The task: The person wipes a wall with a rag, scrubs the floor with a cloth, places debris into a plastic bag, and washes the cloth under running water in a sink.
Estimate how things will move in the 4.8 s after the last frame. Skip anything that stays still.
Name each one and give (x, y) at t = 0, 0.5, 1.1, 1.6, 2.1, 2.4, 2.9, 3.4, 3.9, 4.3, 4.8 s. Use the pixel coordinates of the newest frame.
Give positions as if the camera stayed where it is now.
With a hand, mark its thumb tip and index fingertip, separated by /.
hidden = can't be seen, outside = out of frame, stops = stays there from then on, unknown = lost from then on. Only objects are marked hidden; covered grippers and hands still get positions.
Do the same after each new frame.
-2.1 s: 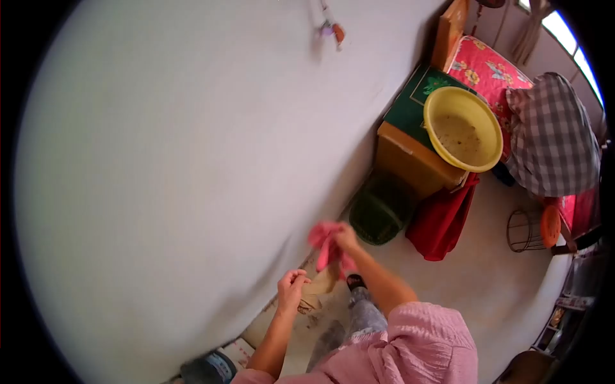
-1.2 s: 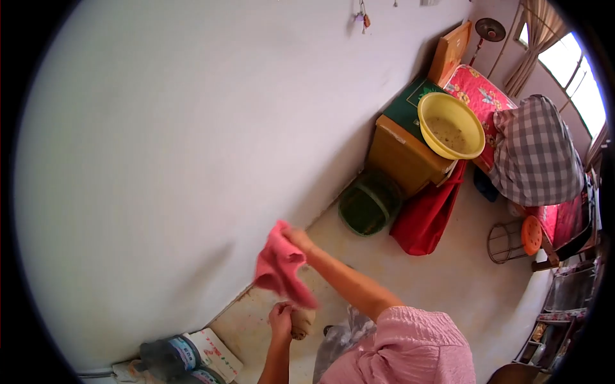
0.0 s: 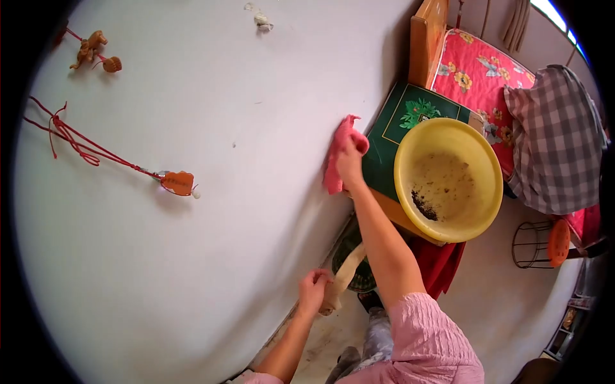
pink rag: (342, 149) (345, 126) (333, 311) (337, 322) (285, 262) (253, 359) outside outside outside hidden hidden
dirty beige-brown cloth: (341, 279) (336, 296) (356, 344) outside outside (317, 381) outside outside outside outside hidden
left hand: (325, 274)/(328, 272) (319, 293)/(322, 291) (345, 338)/(336, 319) outside outside/(312, 383) outside/(307, 383) outside outside outside unknown
right hand: (340, 152)/(342, 137) (335, 126)/(334, 122) (360, 310)/(345, 308) (347, 306)/(344, 302) (275, 266)/(271, 266) (279, 358)/(281, 356) outside outside outside outside unknown

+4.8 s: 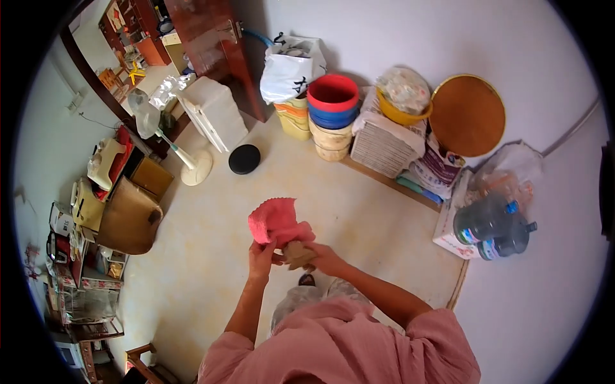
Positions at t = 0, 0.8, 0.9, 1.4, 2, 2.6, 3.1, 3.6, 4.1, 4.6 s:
pink rag: (277, 222) (285, 142) (287, 137) (285, 115) (290, 117) (307, 117) (310, 124) (345, 223) (381, 256) (404, 286)
dirty beige-brown cloth: (298, 254) (341, 132) (332, 127) (309, 110) (314, 103) (328, 117) (351, 112) (358, 254) (376, 305) (409, 354)
left hand: (272, 238)/(273, 234) (287, 118)/(286, 120) (288, 111)/(287, 113) (283, 88)/(282, 90) (289, 91)/(289, 93) (311, 93)/(310, 96) (315, 107)/(316, 108) (355, 213)/(356, 214) (398, 260)/(403, 259) (432, 292)/(437, 295)
right hand: (305, 261)/(298, 247) (344, 133)/(341, 130) (334, 128)/(330, 127) (313, 111)/(311, 108) (315, 104)/(314, 102) (327, 120)/(329, 117) (357, 110)/(353, 113) (356, 256)/(353, 259) (376, 311)/(372, 309) (407, 355)/(403, 352)

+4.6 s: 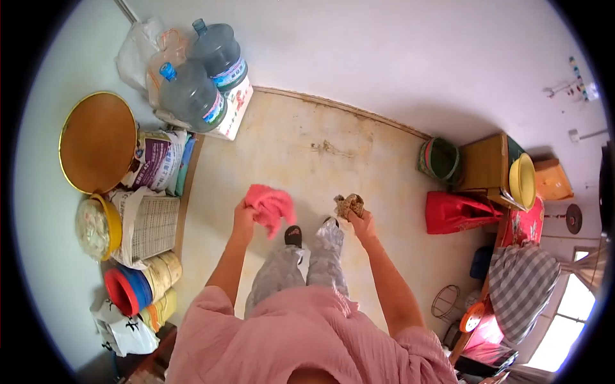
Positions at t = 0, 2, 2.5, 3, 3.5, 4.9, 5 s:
pink rag: (270, 206) (120, 183) stops
dirty beige-brown cloth: (349, 206) (267, 151) (348, 160) (367, 172) (386, 220) (388, 150) (385, 144)
left hand: (257, 208)/(260, 196) (256, 200)/(255, 204) (305, 214)/(306, 221) (288, 186)/(282, 182) (294, 196)/(294, 200) (382, 146)/(383, 144) (379, 149)/(382, 146)
right hand: (349, 213)/(347, 213) (272, 151)/(279, 148) (350, 158)/(352, 156) (358, 185)/(355, 185) (379, 225)/(381, 228) (396, 159)/(401, 158) (387, 158)/(392, 154)

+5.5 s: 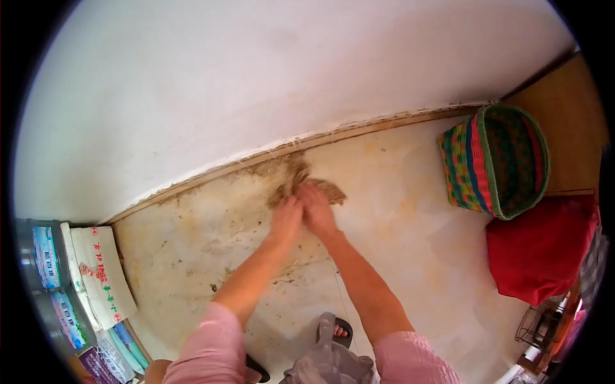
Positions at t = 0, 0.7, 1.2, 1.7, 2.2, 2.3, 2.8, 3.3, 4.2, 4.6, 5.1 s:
dirty beige-brown cloth: (306, 187) (423, 129) (353, 155) (296, 160) (330, 172) (349, 158) (271, 178) (205, 241) (261, 172) (205, 192) (216, 188)
left hand: (297, 215)/(302, 202) (317, 158)/(328, 140) (318, 159)/(333, 146) (256, 195)/(257, 176) (281, 201)/(280, 186) (284, 199)/(283, 186) (226, 208)/(223, 191) (197, 252)/(192, 236) (249, 193)/(258, 176) (199, 210)/(204, 195) (209, 203)/(213, 194)
right hand: (305, 203)/(303, 190) (411, 123)/(422, 119) (355, 148)/(361, 140) (270, 159)/(295, 147) (337, 173)/(346, 161) (335, 162)/(349, 149) (255, 186)/(255, 168) (217, 246)/(203, 236) (268, 195)/(264, 173) (213, 203)/(208, 190) (216, 207)/(213, 190)

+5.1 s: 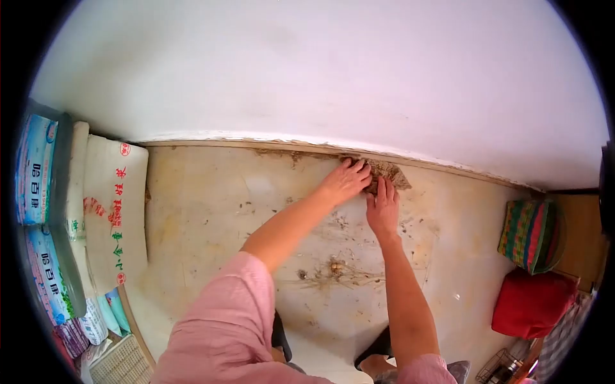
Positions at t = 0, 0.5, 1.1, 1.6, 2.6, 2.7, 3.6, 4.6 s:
dirty beige-brown cloth: (381, 175) (300, 163) (298, 162) (235, 178) (216, 160) (208, 176) (152, 197) (171, 162)
left hand: (357, 185)/(367, 177) (284, 177)/(296, 163) (279, 169)/(286, 161) (222, 189)/(227, 179) (205, 175)/(210, 160) (199, 191)/(202, 177) (165, 203)/(158, 198) (186, 156)/(177, 152)
right hand: (371, 194)/(380, 176) (305, 175)/(309, 158) (296, 175)/(299, 158) (245, 191)/(239, 176) (222, 172)/(219, 157) (216, 186)/(209, 172) (194, 232)/(184, 215) (219, 216)/(210, 199)

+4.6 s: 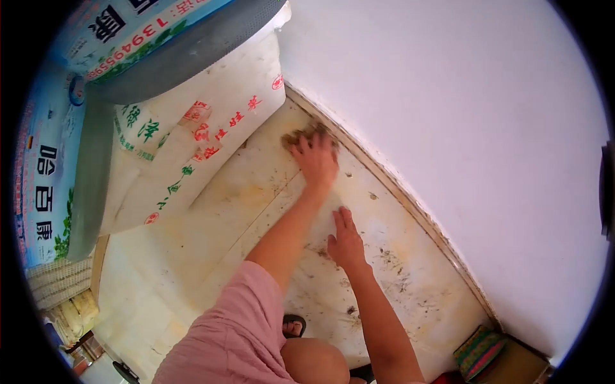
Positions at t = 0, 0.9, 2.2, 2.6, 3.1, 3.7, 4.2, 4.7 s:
dirty beige-brown cloth: (309, 139) (287, 206) (228, 181) (260, 134) (316, 235) (288, 226) (245, 241) (150, 280)
left hand: (333, 149)/(324, 135) (284, 217)/(292, 209) (248, 197)/(248, 188) (284, 135)/(273, 121) (304, 248)/(318, 240) (269, 242)/(280, 233) (234, 258)/(242, 246) (154, 289)/(148, 281)
right hand: (336, 236)/(338, 215) (315, 243)/(307, 227) (298, 246)/(294, 229) (308, 234)/(304, 214) (331, 243)/(323, 226) (300, 249)/(292, 240) (262, 264)/(251, 257) (205, 293)/(193, 286)

